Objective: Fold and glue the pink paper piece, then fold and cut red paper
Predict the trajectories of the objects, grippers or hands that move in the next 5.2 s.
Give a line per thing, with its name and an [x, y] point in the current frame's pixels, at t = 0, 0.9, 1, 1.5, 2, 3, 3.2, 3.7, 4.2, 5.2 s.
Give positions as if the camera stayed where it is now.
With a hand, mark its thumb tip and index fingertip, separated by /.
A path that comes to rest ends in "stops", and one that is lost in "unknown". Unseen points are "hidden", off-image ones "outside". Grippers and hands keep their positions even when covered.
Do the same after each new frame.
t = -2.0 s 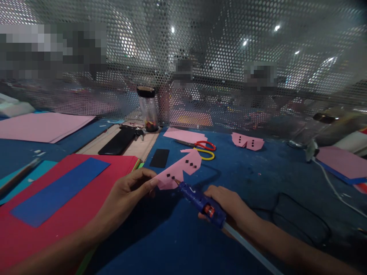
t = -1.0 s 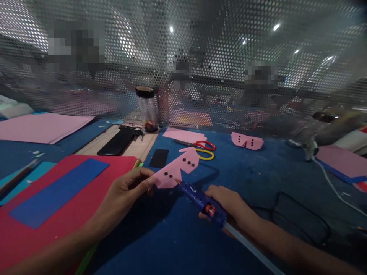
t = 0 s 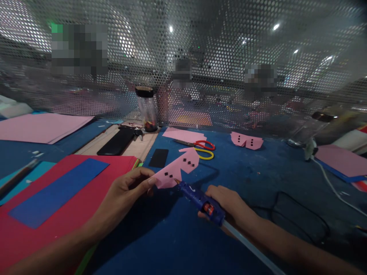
pink paper glasses with black diamonds: [177, 168] [177, 168] [177, 168] [177, 168] [171, 159] [160, 147] [160, 147] [151, 142] [153, 143] [154, 145]
blue hot glue gun: [203, 203] [203, 203] [203, 203] [203, 203] [213, 190] [254, 153] [244, 156] [210, 174] [198, 179] [195, 182]
left hand: [157, 178]/[156, 185] [157, 178]/[156, 184] [157, 178]/[156, 184] [158, 178]/[156, 184] [151, 172]/[150, 177] [143, 164]/[141, 162] [143, 164]/[141, 162] [136, 158]/[134, 159] [136, 158]/[135, 160] [139, 159]/[137, 160]
right hand: [203, 210]/[205, 205] [208, 210]/[207, 206] [207, 210]/[208, 206] [206, 211]/[207, 206] [205, 205]/[208, 204] [241, 165]/[239, 174] [233, 171]/[233, 178] [205, 187]/[206, 190] [195, 192]/[200, 196] [193, 193]/[200, 196]

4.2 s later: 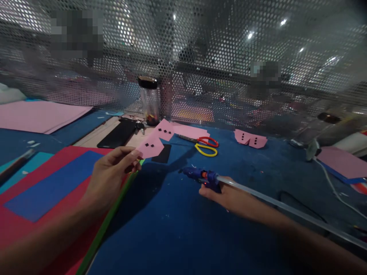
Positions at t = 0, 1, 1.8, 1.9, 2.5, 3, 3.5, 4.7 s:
pink paper glasses with black diamonds: [157, 137] [159, 140] [159, 140] [159, 139] [170, 148] [175, 153] stops
blue hot glue gun: [203, 176] [200, 179] [204, 177] [205, 176] [208, 188] [204, 193] [203, 193] [201, 194]
left hand: [140, 153]/[139, 154] [143, 154]/[141, 155] [143, 155]/[141, 155] [143, 155]/[141, 156] [150, 161]/[150, 165] [154, 166]/[153, 170] stops
right hand: [201, 189]/[205, 193] [199, 190]/[204, 193] [201, 188]/[206, 193] [202, 189]/[205, 193] [199, 201]/[205, 196] [203, 200]/[202, 194] [200, 200]/[202, 195] [200, 202]/[201, 195]

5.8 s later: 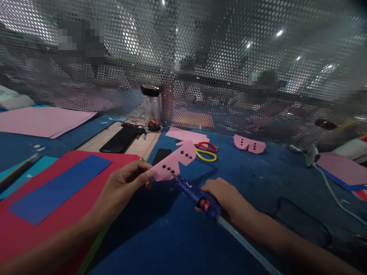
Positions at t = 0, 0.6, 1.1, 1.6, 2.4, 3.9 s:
blue hot glue gun: [200, 199] [201, 199] [202, 199] [203, 196] [202, 197] [234, 195]
right hand: [200, 206]/[201, 199] [201, 207]/[201, 200] [199, 206]/[200, 200] [201, 207]/[203, 201] [198, 205]/[201, 201] [235, 195]/[227, 186]

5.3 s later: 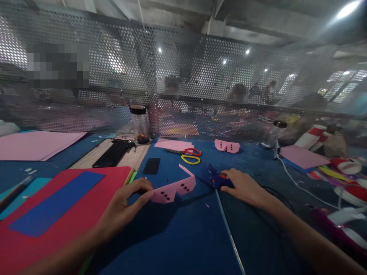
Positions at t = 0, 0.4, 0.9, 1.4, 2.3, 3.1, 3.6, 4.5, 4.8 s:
pink paper glasses with black diamonds: [174, 189] [175, 194] [172, 202] [172, 199] [167, 191] [168, 200] [174, 202] [170, 201] [170, 199]
left hand: [152, 192]/[152, 196] [151, 191]/[150, 199] [149, 191]/[149, 201] [149, 190]/[149, 198] [144, 185]/[147, 191] [149, 188]/[153, 188] [184, 196]/[184, 201] [183, 195]/[187, 197] [182, 193]/[184, 196]
right hand: [223, 186]/[221, 174] [211, 180]/[200, 171] [198, 191]/[193, 193] [199, 189]/[194, 189] [199, 181]/[198, 183] [194, 187]/[193, 188] [191, 193]/[192, 190] [189, 192]/[190, 195] [189, 192]/[189, 193]

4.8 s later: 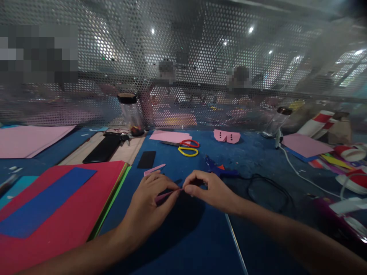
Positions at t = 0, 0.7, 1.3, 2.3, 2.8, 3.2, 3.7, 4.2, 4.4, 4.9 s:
left hand: [177, 189]/[179, 193] [178, 189]/[177, 194] [177, 191]/[181, 194] [176, 194]/[180, 195] [175, 192]/[178, 196] [176, 192]/[177, 197] [176, 193]/[177, 199] stops
right hand: [184, 188]/[185, 189] [188, 190]/[186, 188] [186, 194]/[183, 189] [186, 192]/[185, 192] [183, 194]/[184, 193] [184, 192]/[185, 194] [183, 195]/[186, 195] stops

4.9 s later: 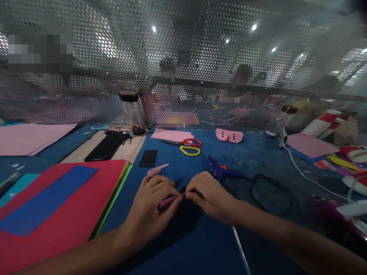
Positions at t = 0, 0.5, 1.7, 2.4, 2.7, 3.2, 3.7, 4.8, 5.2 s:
pink paper glasses with black diamonds: [166, 201] [167, 199] [167, 201] [160, 200] [160, 194] [164, 205] [156, 217] [154, 234] [153, 237]
left hand: [178, 194]/[180, 200] [178, 193]/[179, 197] [178, 194]/[181, 200] [177, 192]/[181, 189] [157, 165]/[156, 164] [161, 174]/[161, 173] [164, 178]/[166, 178] [179, 182]/[181, 186] [178, 183]/[181, 187]
right hand: [186, 195]/[189, 196] [188, 195]/[189, 195] [187, 199]/[186, 195] [190, 195]/[186, 197] [197, 195]/[188, 197] [191, 186]/[187, 188] [191, 179]/[187, 178] [185, 183]/[185, 181] [185, 184]/[185, 185]

